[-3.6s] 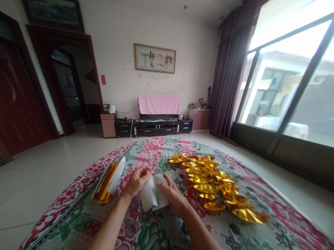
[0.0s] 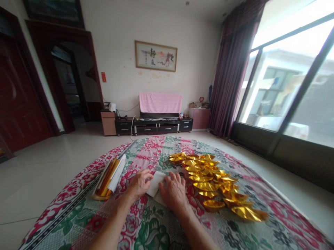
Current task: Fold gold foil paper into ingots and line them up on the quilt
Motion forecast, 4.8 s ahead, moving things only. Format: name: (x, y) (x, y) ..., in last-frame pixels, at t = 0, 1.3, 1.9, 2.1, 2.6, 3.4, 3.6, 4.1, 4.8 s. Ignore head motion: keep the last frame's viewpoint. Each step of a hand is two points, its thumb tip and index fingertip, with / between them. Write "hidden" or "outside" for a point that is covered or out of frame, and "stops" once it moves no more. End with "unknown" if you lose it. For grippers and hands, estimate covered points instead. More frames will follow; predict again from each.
gold foil sheet with white backing: (158, 186) (159, 180) (159, 176) (158, 175) (158, 177) (158, 178) stops
left hand: (147, 180)/(153, 179) (152, 182)/(157, 181) (152, 181)/(158, 179) (149, 183)/(157, 177) (149, 176)/(154, 171) (151, 184)/(157, 182) stops
right hand: (162, 183)/(164, 181) (171, 189)/(165, 173) (164, 183)/(164, 167) (162, 185)/(158, 175) (158, 183)/(157, 183) (158, 186)/(159, 181) (158, 187)/(160, 179) (165, 175)/(164, 168) (169, 173)/(167, 164)

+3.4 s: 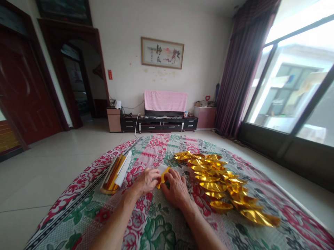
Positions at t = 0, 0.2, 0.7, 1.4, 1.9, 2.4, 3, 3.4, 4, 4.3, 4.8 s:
left hand: (156, 181)/(162, 179) (156, 182)/(162, 181) (157, 184)/(163, 182) (156, 182)/(163, 180) (156, 181)/(162, 182) (158, 183)/(162, 183) (158, 184)/(161, 183) (156, 183)/(161, 183) (155, 183)/(159, 187) (154, 183)/(159, 187) (158, 188)/(159, 187)
right hand: (164, 184)/(164, 179) (164, 184)/(166, 177) (171, 173)/(170, 166) (174, 171)/(173, 162) (178, 171)/(172, 168) (173, 178)/(169, 180) (164, 186)/(162, 188) (166, 192)/(159, 190) (164, 189)/(159, 190) (165, 192)/(159, 193) (168, 190)/(161, 191)

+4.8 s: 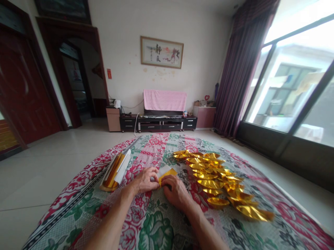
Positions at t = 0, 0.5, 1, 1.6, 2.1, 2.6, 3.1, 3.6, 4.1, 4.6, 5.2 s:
left hand: (157, 185)/(157, 184) (158, 188)/(157, 185) (158, 189)/(158, 185) (153, 182)/(158, 185) (154, 182)/(158, 185) (154, 182)/(157, 184) (151, 182)/(156, 186) (149, 183)/(158, 181) (155, 185)/(158, 182) (156, 183)/(158, 183) (157, 183)/(158, 183)
right hand: (167, 187)/(160, 188) (174, 178)/(169, 180) (171, 180)/(166, 176) (162, 185)/(158, 187) (162, 187)/(159, 187) (160, 186)/(157, 185) (161, 185)/(160, 187) (160, 186)/(158, 186) (163, 180)/(161, 182) (162, 183)/(161, 183) (167, 182)/(163, 183)

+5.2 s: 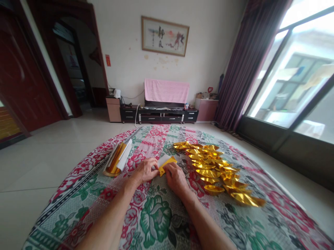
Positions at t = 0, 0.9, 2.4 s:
left hand: (158, 171)/(158, 171) (162, 173)/(167, 174) (159, 175)/(162, 176)

